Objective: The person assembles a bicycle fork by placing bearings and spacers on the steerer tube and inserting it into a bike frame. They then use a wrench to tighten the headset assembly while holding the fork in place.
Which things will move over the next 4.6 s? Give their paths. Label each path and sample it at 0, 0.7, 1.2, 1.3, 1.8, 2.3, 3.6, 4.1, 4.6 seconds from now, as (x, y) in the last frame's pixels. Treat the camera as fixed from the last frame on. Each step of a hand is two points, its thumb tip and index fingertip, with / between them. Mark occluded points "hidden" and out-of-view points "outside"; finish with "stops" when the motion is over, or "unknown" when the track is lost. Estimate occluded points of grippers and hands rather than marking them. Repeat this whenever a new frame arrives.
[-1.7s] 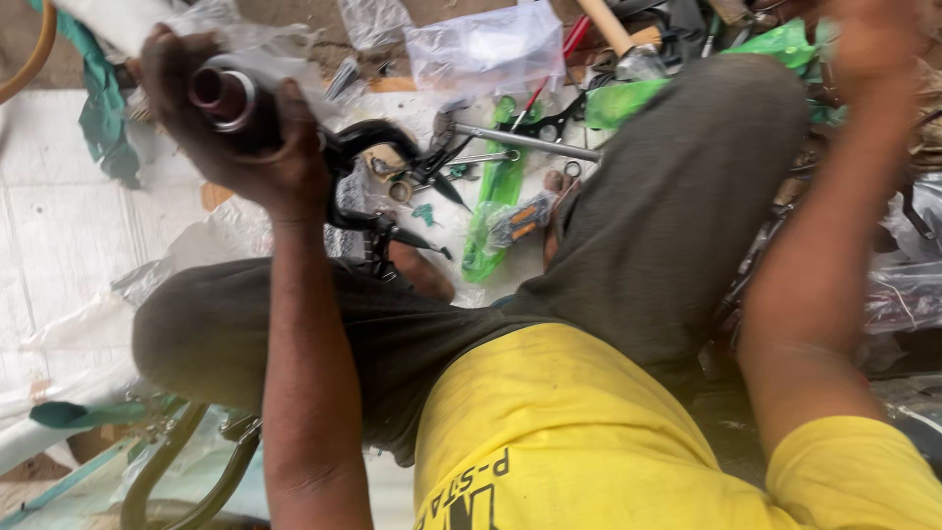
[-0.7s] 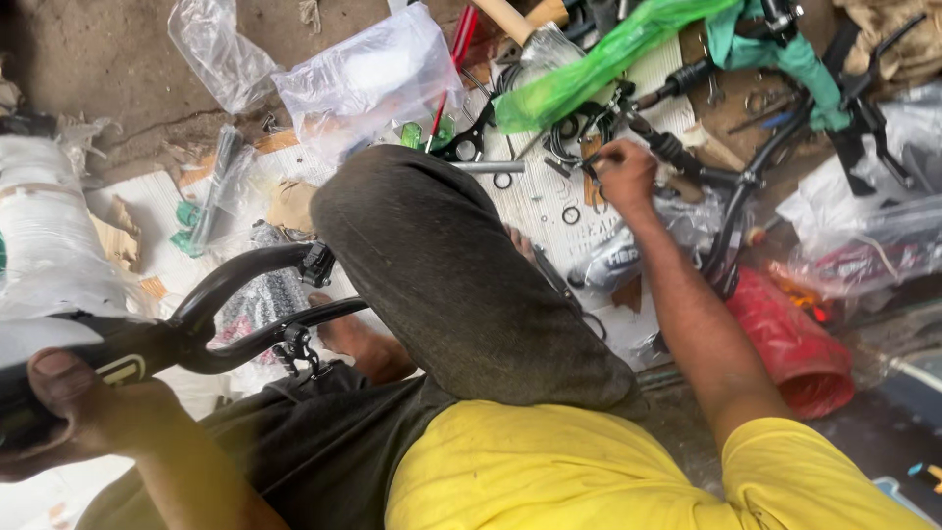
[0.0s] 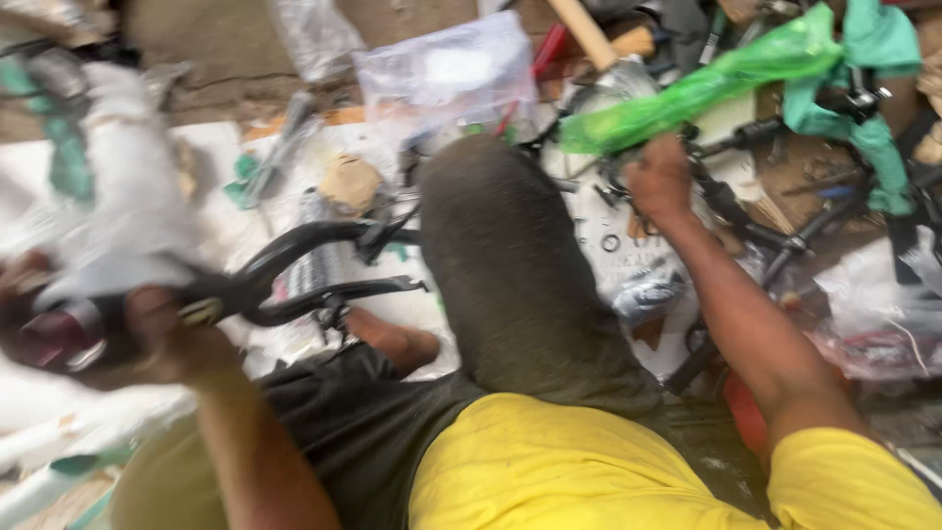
black bicycle fork: (294, 272) (232, 379) (222, 385) (220, 393) (238, 390) (248, 389) (241, 401) (239, 400) (251, 397)
bike frame wrapped in white: (130, 169) outside outside outside outside outside outside outside outside
threaded headset ring: (528, 245) (92, 326) (128, 309) (106, 328) (20, 375) (98, 340) (126, 316) (89, 349) (28, 405)
left hand: (150, 290)/(33, 295) (221, 297)/(49, 290) (209, 277)/(27, 288) (200, 273)/(16, 291) (204, 269)/(10, 285) (204, 276)/(12, 286) (211, 287)/outside (191, 291)/outside (204, 292)/(19, 295)
right hand: (632, 163)/(645, 160) (156, 351)/(51, 341) (158, 300)/(101, 314) (125, 311)/(74, 334) outside (74, 367)/(67, 293) (127, 347)/(109, 259) (60, 382)/(71, 327) (52, 419)/outside

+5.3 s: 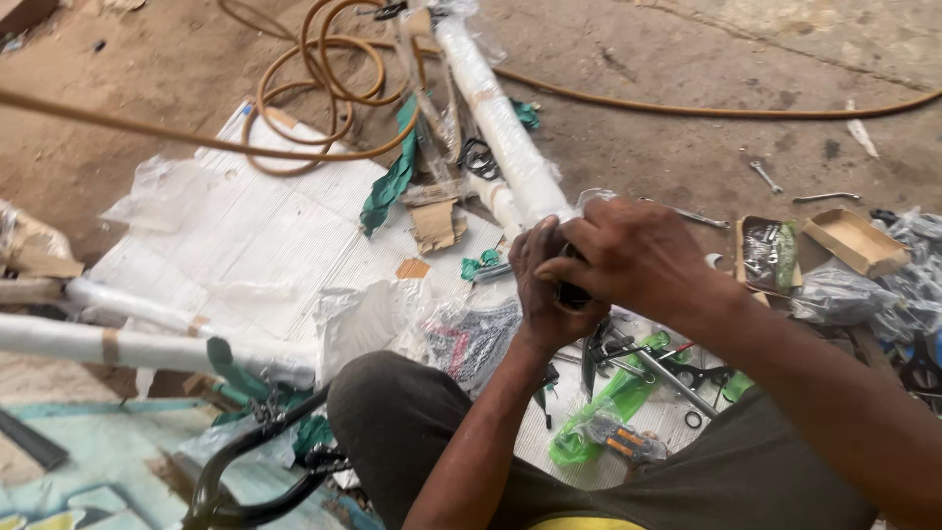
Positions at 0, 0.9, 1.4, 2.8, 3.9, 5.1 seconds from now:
black bicycle fork: (592, 350) (616, 340) (621, 354) (611, 343) (608, 326) (592, 307)
bike frame wrapped in white: (493, 115) (509, 100) (515, 103) (505, 106) (515, 108) (523, 105)
threaded headset ring: (575, 277) (583, 265) (593, 274) (574, 270) (583, 255) (603, 229)
left hand: (608, 282)/(562, 234) (619, 291)/(566, 234) (612, 283)/(559, 231) (621, 286)/(562, 233) (607, 282)/(557, 224) (562, 248)/(573, 219)
right hand: (550, 277)/(580, 240) (567, 278)/(593, 248) (576, 286)/(573, 259) (552, 276)/(585, 240) (593, 238)/(577, 226) (604, 220)/(593, 193)

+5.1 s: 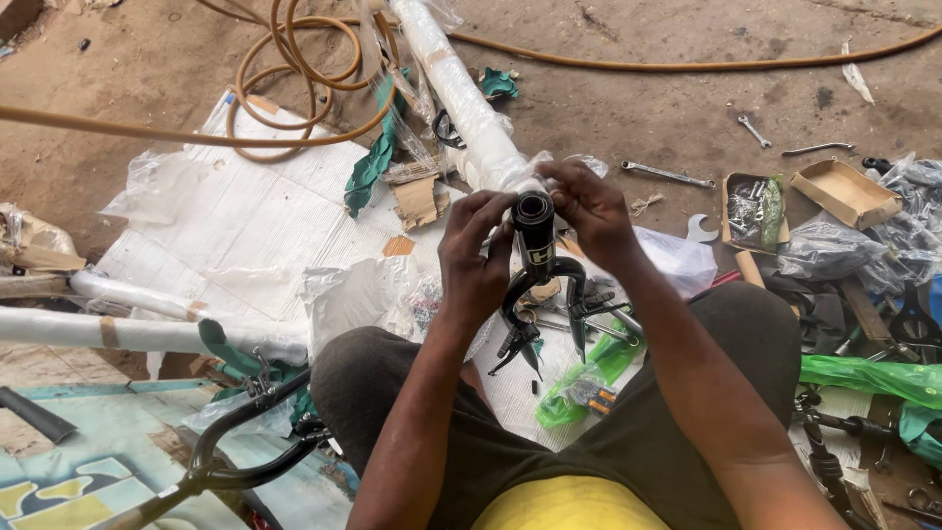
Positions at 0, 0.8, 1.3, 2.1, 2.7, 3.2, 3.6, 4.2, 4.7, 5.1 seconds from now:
black bicycle fork: (542, 283) (549, 283) (568, 270) (559, 292) (520, 292) (526, 264) (546, 261) (541, 257) (536, 237) (537, 236)
bike frame wrapped in white: (459, 91) (469, 84) (476, 73) (457, 69) (448, 63) (457, 70) (462, 83) (479, 103) (481, 109) (477, 98)
threaded headset ring: (533, 208) (533, 208) (554, 195) (535, 186) (521, 149) (520, 132) (520, 132) (519, 129) (537, 115) (533, 113)
left hand: (506, 227)/(511, 198) (496, 162)/(499, 183) (543, 230)/(516, 225) (567, 266)/(559, 268) (554, 252)/(551, 240) (468, 254)/(473, 244) (512, 220)/(523, 219) (627, 430)/(652, 411) (509, 201)/(521, 199) (528, 249)/(520, 238)
right hand: (552, 198)/(541, 173) (545, 157)/(544, 145) (546, 208)/(534, 178) (496, 207)/(514, 177) (473, 149)/(507, 135) (477, 118)/(513, 120) (478, 124)/(510, 124) (489, 119)/(512, 120) (501, 113)/(521, 113) (498, 111)/(519, 112)

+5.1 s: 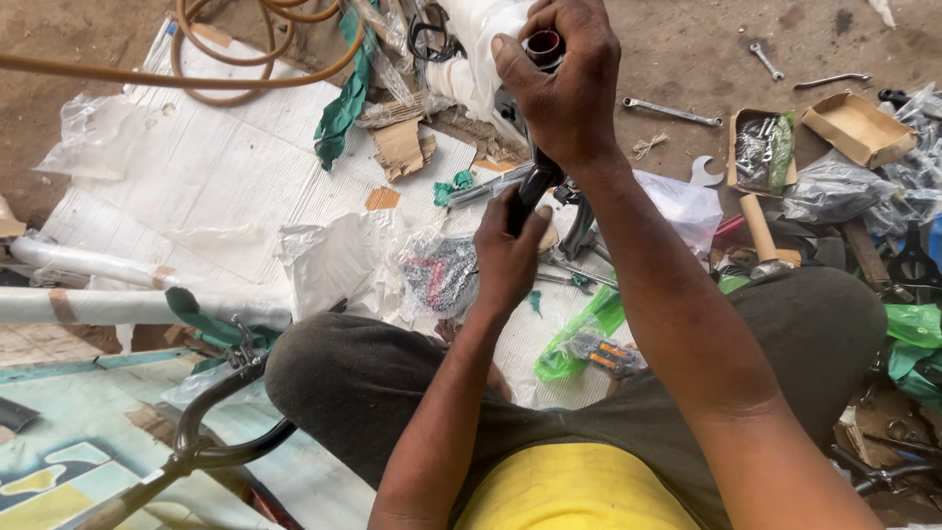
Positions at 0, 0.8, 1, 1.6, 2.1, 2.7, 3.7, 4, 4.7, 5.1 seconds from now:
black bicycle fork: (542, 191) (555, 198) (553, 201) (532, 196) (549, 205) (543, 205) (546, 216) (524, 241) (526, 238) (523, 249)
bike frame wrapped in white: (478, 29) (478, 30) (473, 22) (474, 22) (464, 19) (475, 32) (462, 18) (405, 21) outside outside
threaded headset ring: (543, 49) (542, 51) (534, 58) (538, 44) (526, 45) (531, 45) (525, 52) (477, 92) (470, 137) (462, 136)
left hand: (532, 206)/(523, 194) (515, 150)/(525, 162) (501, 170)/(527, 185) (489, 172)/(494, 166) (536, 147)/(541, 158) (631, 363)/(633, 348) (555, 305)/(540, 274) (516, 109)/(447, 66) (502, 126)/(465, 81) (496, 119)/(458, 82)
right hand: (503, 47)/(528, 48) (503, 47)/(527, 46) (499, 52)/(526, 50) (500, 44)/(525, 40) (490, 48)/(513, 41) (488, 45)/(513, 40) (481, 48)/(513, 44) (549, 113)/(544, 101) (532, 246)/(549, 235) (524, 220)/(513, 187)

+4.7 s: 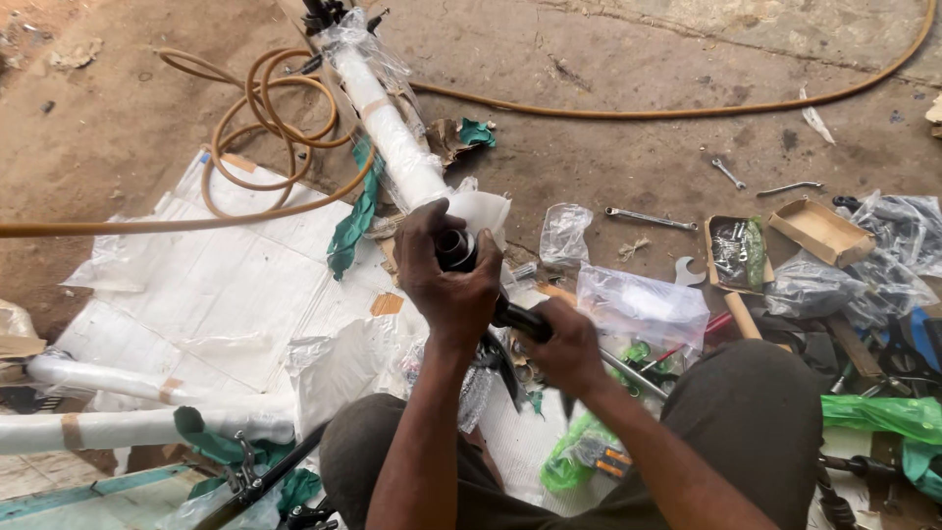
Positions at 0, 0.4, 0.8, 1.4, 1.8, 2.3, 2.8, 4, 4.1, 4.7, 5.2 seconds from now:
black bicycle fork: (512, 324) (511, 332) (495, 324) (506, 325) (500, 322) (497, 315) (497, 304) (508, 310) (503, 319) (499, 328) (494, 328)
bike frame wrapped in white: (383, 121) (389, 127) (385, 134) (380, 116) (384, 133) (389, 147) (405, 148) (381, 114) (379, 112) (370, 120) (368, 118)
threaded headset ring: (453, 247) (446, 246) (446, 239) (435, 237) (433, 238) (425, 229) (435, 209) (437, 237) (441, 230) (430, 229) (432, 231)
left hand: (482, 235)/(446, 203) (476, 230)/(441, 203) (480, 221)/(445, 200) (473, 214)/(441, 196) (467, 216)/(449, 212) (468, 202)/(432, 187) (474, 185)/(439, 171) (474, 208)/(435, 198) (479, 203)/(439, 194) (471, 200)/(431, 196) (478, 210)/(439, 189)
right hand: (519, 332)/(534, 320) (510, 305)/(497, 274) (532, 289)/(528, 270) (486, 340)/(492, 297) (505, 319)/(489, 304) (482, 307)/(488, 289) (486, 367)/(500, 351) (483, 370)/(504, 338) (494, 339)/(516, 312) (496, 321)/(498, 257) (479, 332)/(492, 282)

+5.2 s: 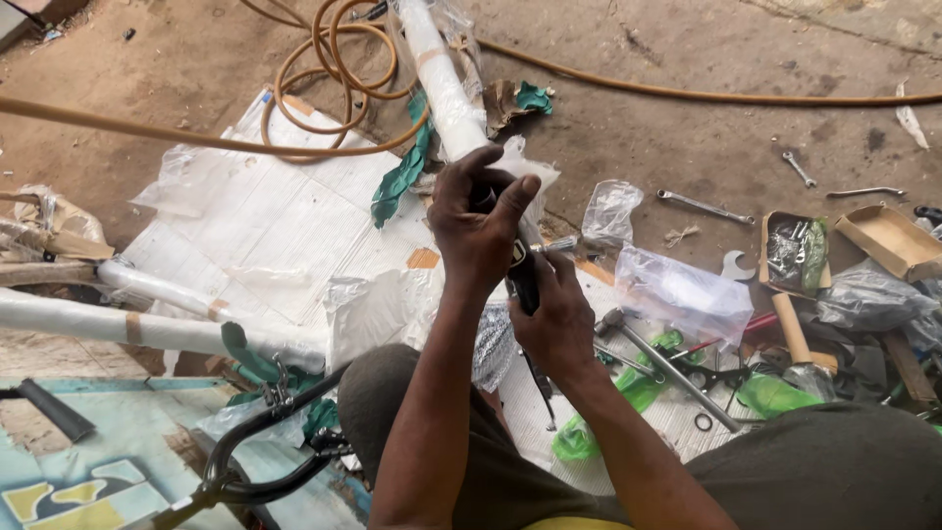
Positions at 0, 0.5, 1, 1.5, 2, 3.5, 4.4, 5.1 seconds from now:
black bicycle fork: (525, 302) (527, 301) (536, 277) (526, 284) (516, 283) (537, 290) (564, 306) (530, 317)
bike frame wrapped in white: (442, 81) (440, 89) (517, 215) (519, 215) (494, 110) (468, 101) (446, 87) (448, 124)
threaded headset ring: (484, 199) (481, 205) (491, 174) (495, 176) (494, 175) (483, 170) (501, 177) (491, 213)
left hand: (531, 184)/(497, 159) (523, 190)/(503, 187) (536, 160)/(512, 155) (538, 157)/(514, 156) (536, 154)/(510, 139) (531, 155)/(500, 140) (549, 168)/(510, 145) (534, 193)/(499, 171)
right hand: (510, 303)/(531, 258) (536, 298)/(513, 285) (525, 270)/(519, 249) (526, 284)/(528, 256) (516, 293)/(528, 261) (565, 179)/(525, 186) (561, 262)/(531, 233) (519, 302)/(516, 256)

